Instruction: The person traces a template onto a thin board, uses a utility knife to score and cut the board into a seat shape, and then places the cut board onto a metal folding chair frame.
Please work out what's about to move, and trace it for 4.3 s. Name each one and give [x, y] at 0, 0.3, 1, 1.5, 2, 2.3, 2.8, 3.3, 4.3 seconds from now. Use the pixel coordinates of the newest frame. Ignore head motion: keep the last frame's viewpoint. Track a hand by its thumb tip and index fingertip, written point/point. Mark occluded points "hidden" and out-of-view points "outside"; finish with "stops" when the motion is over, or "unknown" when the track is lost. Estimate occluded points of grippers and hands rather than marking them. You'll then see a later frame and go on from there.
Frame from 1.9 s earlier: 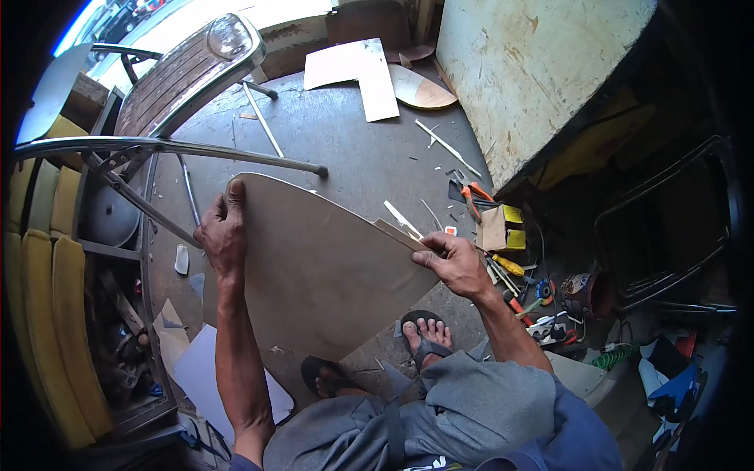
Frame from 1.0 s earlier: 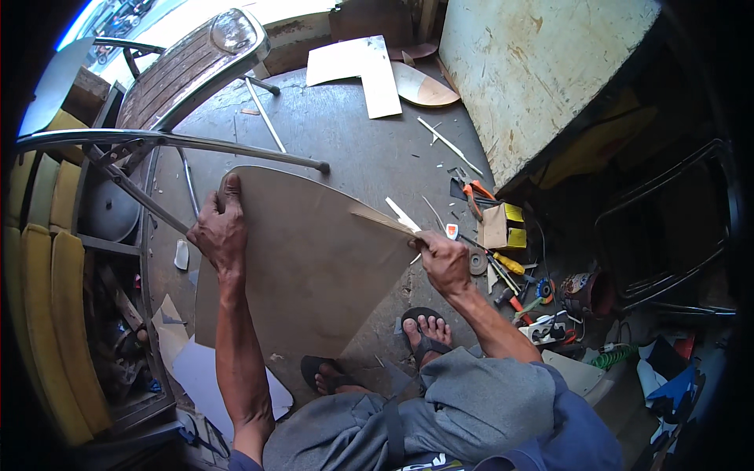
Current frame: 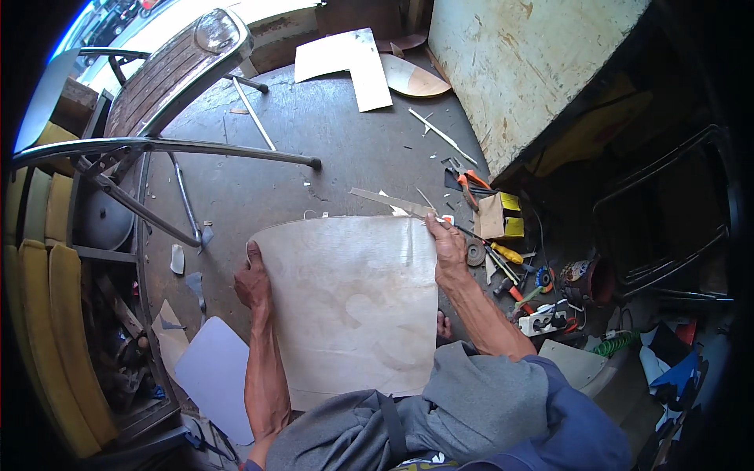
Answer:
thin plywood seat board: [350, 306] [356, 304] [342, 316] [343, 315] [345, 315] [330, 309] [359, 295] [372, 304] [368, 309]
narrow plywood offcut strip: [392, 201] [407, 197] [487, 184] hidden hidden hidden hidden hidden hidden
utility knife: [502, 265] [502, 265] [502, 265] [502, 265] [502, 265] [497, 261] [488, 255] [430, 227] [420, 220]
left hand: [254, 240]/[260, 268] [261, 238]/[265, 265] [240, 262]/[252, 278] [239, 264]/[252, 280] [247, 262]/[260, 271] [233, 236]/[248, 253] [313, 165]/[304, 196] [329, 174]/[326, 203] [333, 177]/[327, 207]
right hand: [427, 215]/[420, 220] [440, 215]/[432, 219] [477, 184]/[473, 187] [411, 236]/[405, 235] [434, 230]/[428, 237] [496, 248]/[499, 237] [482, 252]/[483, 244] [417, 225]/[405, 223] [401, 220]/[387, 230]

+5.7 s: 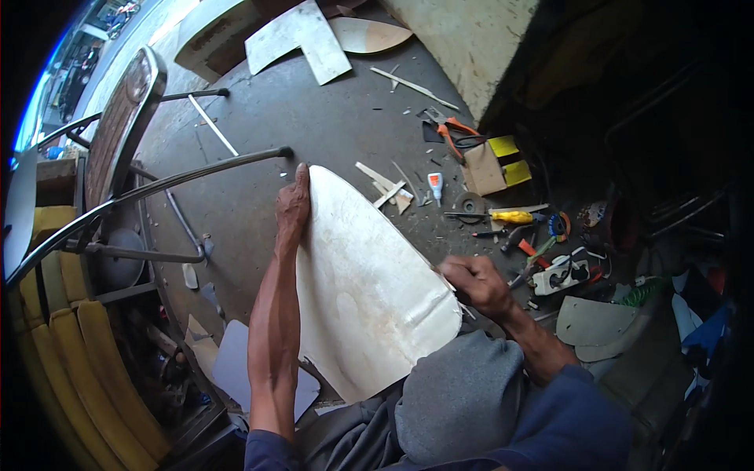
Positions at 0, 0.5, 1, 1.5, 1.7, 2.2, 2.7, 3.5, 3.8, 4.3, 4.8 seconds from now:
thin plywood seat board: [365, 288] [369, 289] [367, 290] [363, 291] [361, 265] [370, 300] [369, 313] stops
utility knife: [447, 280] [419, 247] [445, 282] [456, 305] [473, 245] [482, 263] [477, 251] [485, 268] [470, 250] [462, 298] [460, 274]
left hand: [302, 167]/[310, 196] [308, 162]/[314, 193] [302, 165]/[309, 195] [296, 169]/[302, 200] [276, 143]/[280, 175] [312, 175]/[306, 203] [310, 200]/[311, 227] [305, 213]/[311, 240] [310, 211]/[317, 239] [309, 215]/[318, 240] [316, 216]/[321, 240]
right hand: [443, 268]/[441, 290] [423, 242]/[435, 269] [446, 277]/[443, 291] [456, 294]/[445, 305] [461, 232]/[443, 249] [484, 261]/[474, 279] [470, 247]/[457, 263] [482, 267]/[463, 275] [468, 248]/[453, 256] [470, 294]/[454, 303] [458, 287]/[457, 261]

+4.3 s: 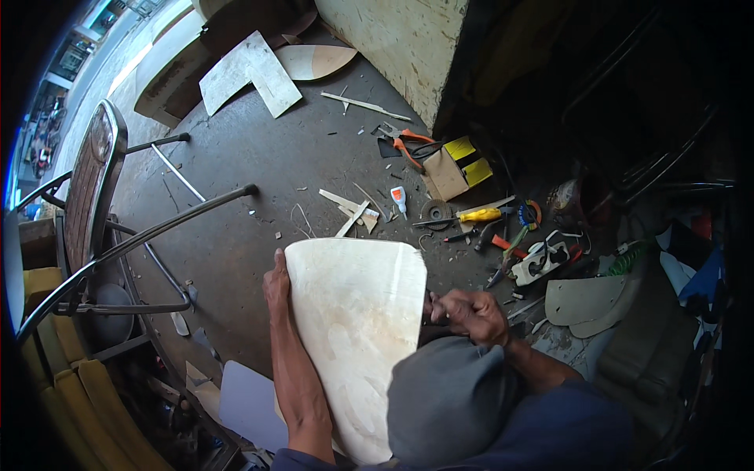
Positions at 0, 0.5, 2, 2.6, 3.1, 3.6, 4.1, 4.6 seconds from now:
thin plywood seat board: [355, 337] [354, 336] [365, 341] [364, 336] [368, 339] [300, 273] [296, 286] [289, 299]
utility knife: [438, 305] [430, 281] [435, 263] [437, 261] [428, 242] [429, 250] [409, 248] [397, 240]
left hand: [283, 247]/[296, 269] [289, 247]/[299, 268] [301, 255]/[308, 274] [300, 252]/[305, 271] [304, 253]/[309, 271] [198, 269]/[217, 271] [211, 317]/[216, 306] [237, 367]/[237, 356]
right hand: [448, 299]/[434, 310] [436, 294]/[430, 270] [435, 269]/[427, 254] [434, 263]/[429, 247] [434, 253]/[430, 240] [427, 254]/[424, 250] [412, 256]/[417, 257] [397, 247]/[398, 246]

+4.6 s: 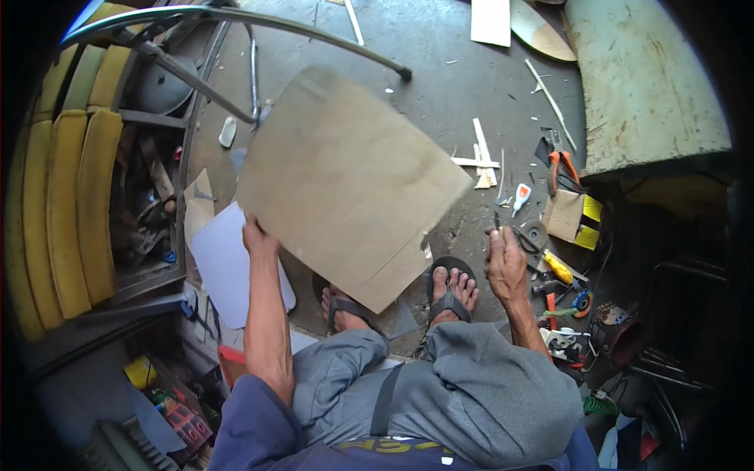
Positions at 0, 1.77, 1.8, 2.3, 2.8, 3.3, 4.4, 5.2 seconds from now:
thin plywood seat board: [348, 186] [347, 184] [347, 183] [348, 182] [349, 181] [355, 175] [382, 174] [377, 174]
utility knife: [497, 226] [428, 128] [427, 126] [428, 132] [433, 138] [431, 126] [434, 106] [441, 120]
left hand: [250, 208]/[257, 199] [413, 171]/[401, 125] [413, 171]/[401, 125] unknown
right hand: [495, 233]/[491, 231] [434, 135]/[443, 137] [434, 134]/[443, 136] [436, 138]/[442, 142] [437, 146]/[447, 148] [436, 129]/[445, 137] [440, 106]/[449, 113] [445, 131]/[454, 133]

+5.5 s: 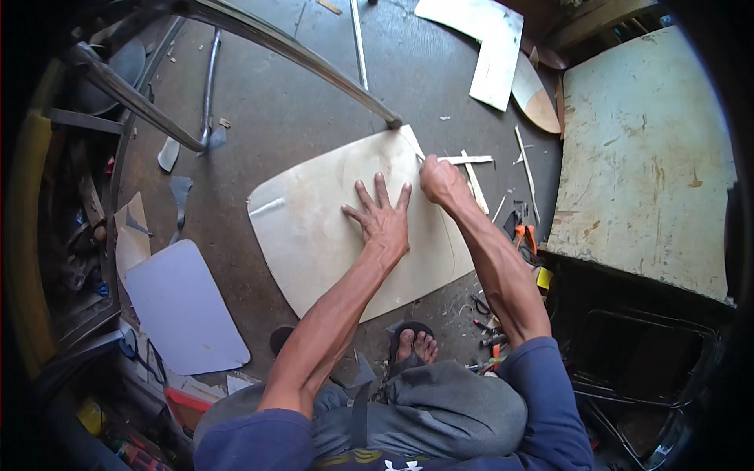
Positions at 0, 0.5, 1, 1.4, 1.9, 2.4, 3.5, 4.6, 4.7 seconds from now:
utility knife: [422, 159] [428, 177] [435, 191] [442, 202] [446, 221] [451, 229] [457, 236] [453, 251] [453, 249]
left hand: [402, 248]/[406, 186] [401, 246]/[404, 188] [399, 243]/[402, 186] [400, 244]/[404, 185] [399, 243]/[404, 185] [407, 255]/[427, 210] [416, 277]/[426, 221] stops
right hand: [429, 170]/[435, 170] [432, 189]/[440, 190] [442, 204]/[446, 203] [443, 214]/[451, 214] [449, 234]/[458, 233] [458, 240]/[465, 240] [459, 246]/[466, 248] [455, 264]/[461, 262] [455, 266]/[460, 265]

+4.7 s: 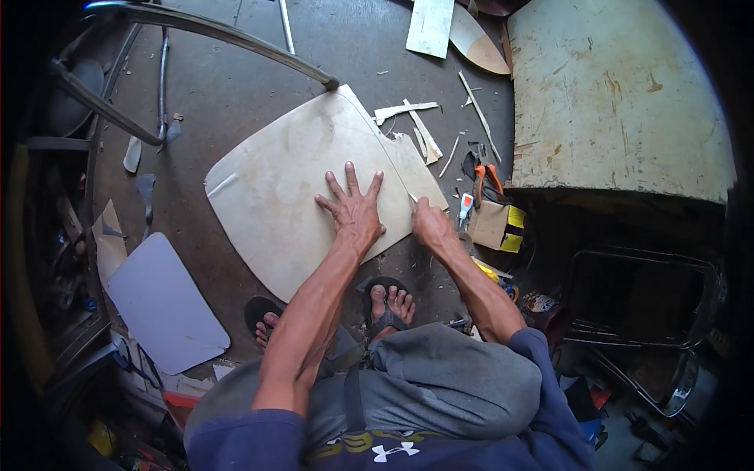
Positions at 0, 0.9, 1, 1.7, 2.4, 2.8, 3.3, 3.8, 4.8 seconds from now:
thin plywood seat board: [320, 193] [316, 209] [320, 210] [311, 213] stops
utility knife: [415, 199] [404, 191] [395, 171] [396, 172] [409, 183] [410, 192] [413, 210] [410, 216] [408, 195]
left hand: [382, 229]/[379, 174] [239, 176]/[218, 171] [237, 201]/[214, 196] [367, 215]/[358, 158] [366, 214]/[360, 158] unknown
right hand: [419, 216]/[425, 215] [414, 201]/[418, 201] [408, 183]/[412, 183] [409, 182]/[413, 177] [415, 192]/[423, 192] [417, 205]/[423, 205] [413, 222]/[421, 223] [403, 226]/[413, 231] [413, 206]/[422, 207]

